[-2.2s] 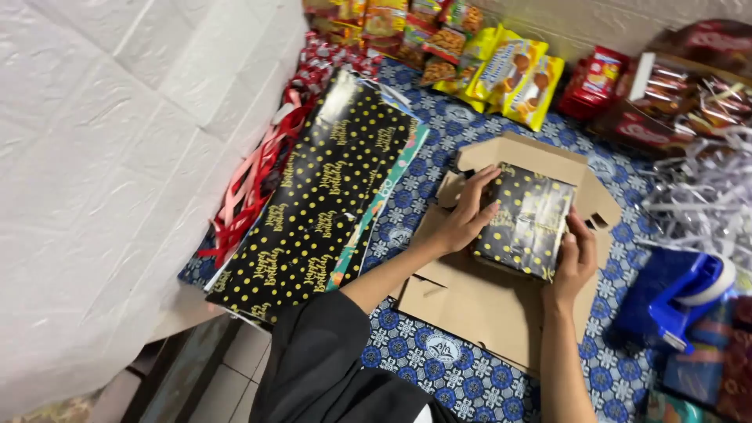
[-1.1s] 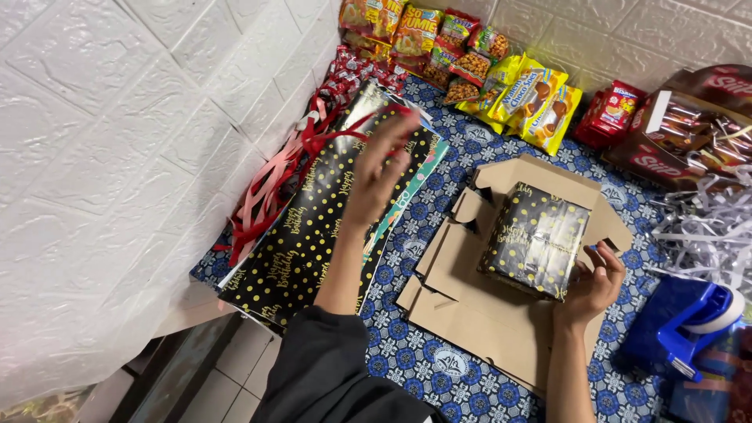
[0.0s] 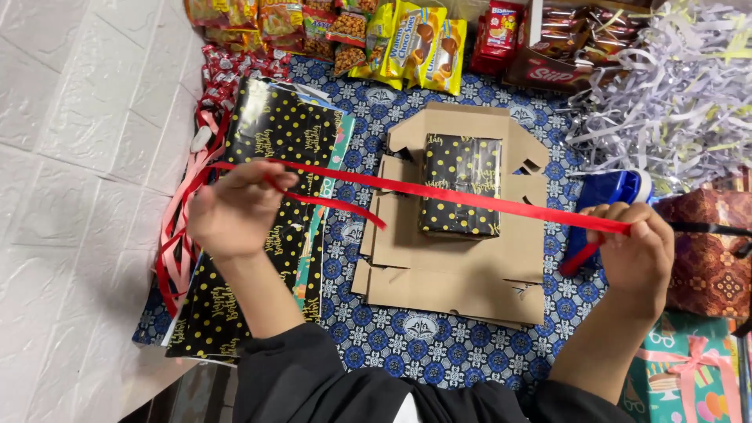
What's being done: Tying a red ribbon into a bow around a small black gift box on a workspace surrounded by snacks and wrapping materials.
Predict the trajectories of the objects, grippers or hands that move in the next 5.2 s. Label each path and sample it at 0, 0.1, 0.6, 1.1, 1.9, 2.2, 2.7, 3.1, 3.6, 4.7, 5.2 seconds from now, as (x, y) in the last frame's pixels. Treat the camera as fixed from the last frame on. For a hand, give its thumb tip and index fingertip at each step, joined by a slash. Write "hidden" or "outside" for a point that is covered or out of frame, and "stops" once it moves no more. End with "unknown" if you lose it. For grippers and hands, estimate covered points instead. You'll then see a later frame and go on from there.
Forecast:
red satin ribbon: (405, 188) (418, 195) (414, 194) (400, 201) (485, 216) (492, 217) (483, 245) (504, 239) (493, 240) (506, 230) (494, 239)
left hand: (204, 189)/(264, 166) (184, 190)/(241, 176) (236, 176)/(225, 144) (188, 177)/(172, 151) (443, 251)/(461, 226) (448, 251)/(454, 238) (431, 233)/(422, 230) (397, 215)/(383, 219) (439, 230)/(445, 198) (408, 196)/(405, 173) (445, 235)/(447, 213)
right hand: (637, 223)/(620, 239) (636, 214)/(621, 234) (601, 211)/(587, 220) (620, 227)/(606, 237) (447, 248)/(447, 242) (457, 247)/(459, 249) (505, 234)/(506, 241) (554, 230)/(554, 234) (496, 236)/(495, 240) (510, 230)/(510, 233) (494, 237)/(495, 239)

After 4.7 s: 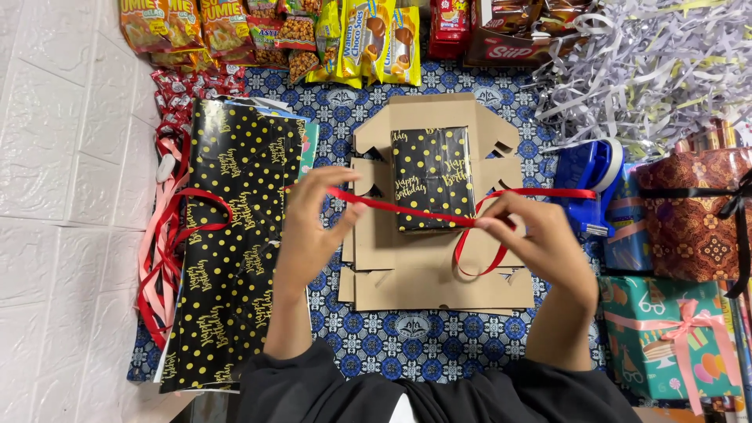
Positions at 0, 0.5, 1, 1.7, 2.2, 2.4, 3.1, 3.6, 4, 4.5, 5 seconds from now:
red satin ribbon: (472, 223) (463, 233) (463, 234) (459, 229) (457, 230) (458, 231) (466, 225) (464, 222) (464, 222) (468, 215) (468, 213)
left hand: (364, 204)/(360, 179) (410, 238)/(411, 213) (407, 238)/(400, 238) (392, 218)/(390, 192) (413, 234)/(410, 226) (415, 235)/(409, 229) (400, 232)/(389, 232) (388, 220)/(373, 233) (388, 221)/(368, 231) (399, 238)/(377, 237) (393, 229)/(400, 224)
right hand: (478, 221)/(480, 223) (463, 231)/(465, 233) (468, 231)/(469, 235) (463, 227)/(462, 229) (467, 229)/(466, 230) (465, 229)/(463, 231) (481, 222)/(475, 224) (481, 220)/(473, 219) (483, 221)/(477, 220) (495, 209)/(489, 208) (495, 208)/(489, 206)

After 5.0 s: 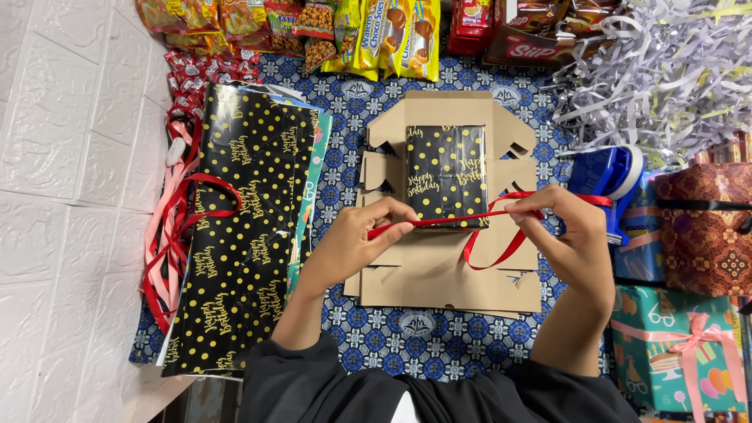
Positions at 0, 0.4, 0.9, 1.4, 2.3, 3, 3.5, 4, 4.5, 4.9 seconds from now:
red satin ribbon: (488, 215) (485, 218) (486, 211) (482, 214) (480, 215) (474, 216) (459, 224) (459, 219) (437, 230) (418, 215)
left hand: (411, 227)/(418, 223) (396, 222)/(427, 222) (379, 198)/(379, 199) (311, 173)/(314, 152) (396, 209)/(391, 203) (352, 190)/(352, 177) (407, 221)/(404, 220) (410, 211)/(414, 189) (428, 231)/(420, 235) (419, 223)/(422, 200)
right hand: (515, 211)/(509, 209) (505, 216)/(499, 214) (512, 213)/(505, 210) (498, 216)/(492, 211) (493, 218)/(486, 213) (489, 215)/(482, 210) (476, 225)/(472, 216) (481, 224)/(475, 210) (473, 232)/(463, 220) (468, 229)/(455, 223)

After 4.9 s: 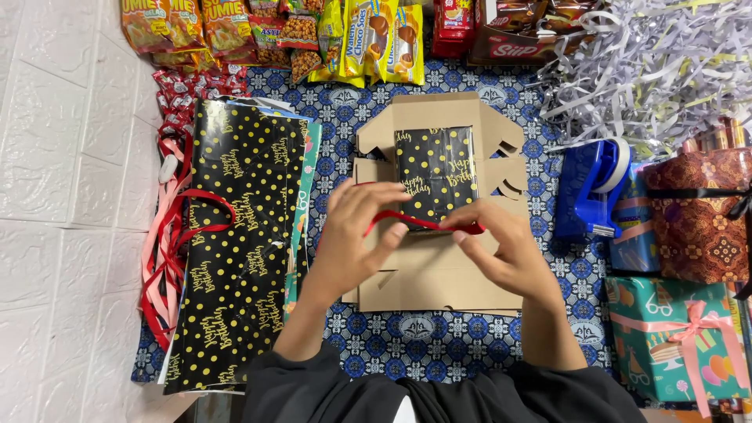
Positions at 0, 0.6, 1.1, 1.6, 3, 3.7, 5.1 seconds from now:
red satin ribbon: (405, 219) (412, 223) (416, 231) (411, 227) (390, 213) (402, 240) (386, 233)
left hand: (406, 227)/(409, 203) (419, 224)/(423, 223) (430, 235)/(426, 231) (419, 233)/(417, 226) (365, 215)/(363, 219) (422, 243)/(417, 237) (378, 222)/(376, 229)
right hand: (455, 230)/(442, 225) (451, 227)/(439, 218) (434, 246)/(432, 228) (450, 228)/(452, 222) (541, 188)/(534, 168) (440, 239)/(446, 238) (451, 241)/(459, 242)

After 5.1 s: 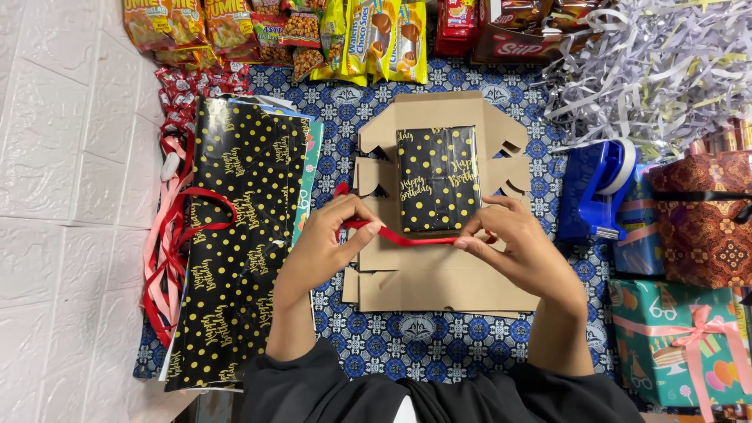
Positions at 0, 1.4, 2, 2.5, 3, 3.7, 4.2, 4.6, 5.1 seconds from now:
red satin ribbon: (388, 234) (399, 241) (369, 218) (397, 247) (396, 247) (409, 240) (410, 239) (405, 223) (419, 222)
left hand: (380, 223)/(377, 230) (397, 241)/(390, 246) (362, 224)/(359, 229) (421, 250)/(416, 248) (413, 250)/(409, 247) (411, 243)/(402, 243) (408, 241)/(399, 243) (399, 224)/(397, 228) (384, 228)/(388, 218)
right hand: (453, 244)/(461, 244) (456, 242)/(460, 241) (535, 182)/(541, 164) (422, 252)/(429, 244) (428, 258)/(429, 238) (447, 243)/(451, 241) (457, 234)/(457, 235) (483, 209)/(484, 190) (474, 228)/(468, 211)

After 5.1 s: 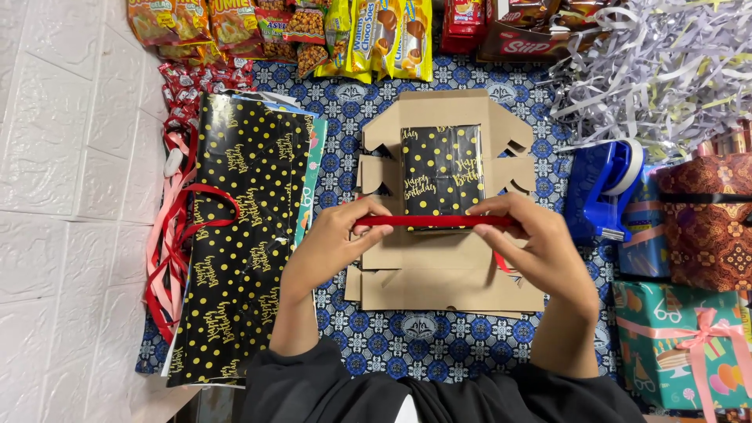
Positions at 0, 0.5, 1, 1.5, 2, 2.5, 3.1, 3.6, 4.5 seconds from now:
black gift box with gold dots: (443, 177) (443, 177) (443, 177) (443, 177) (443, 177) (441, 182) (437, 185) (405, 168) (367, 191)
red satin ribbon: (423, 221) (446, 206) (460, 196) (437, 127) (403, 111) (429, 112) (429, 112) (475, 155) (492, 137)
left hand: (388, 226)/(392, 216) (282, 208)/(306, 193) (277, 208)/(287, 179) (313, 138)/(320, 127) (344, 137)/(351, 126) (393, 147)/(389, 159) (398, 142)/(399, 156) (384, 139)/(359, 127) (355, 141)/(326, 130)
right hand: (479, 227)/(473, 210) (624, 204)/(621, 191) (670, 183)/(667, 178) (589, 114)/(587, 102) (506, 133)/(499, 130) (486, 136)/(479, 141) (477, 141)/(480, 155) (497, 154)/(496, 151) (578, 132)/(575, 124)

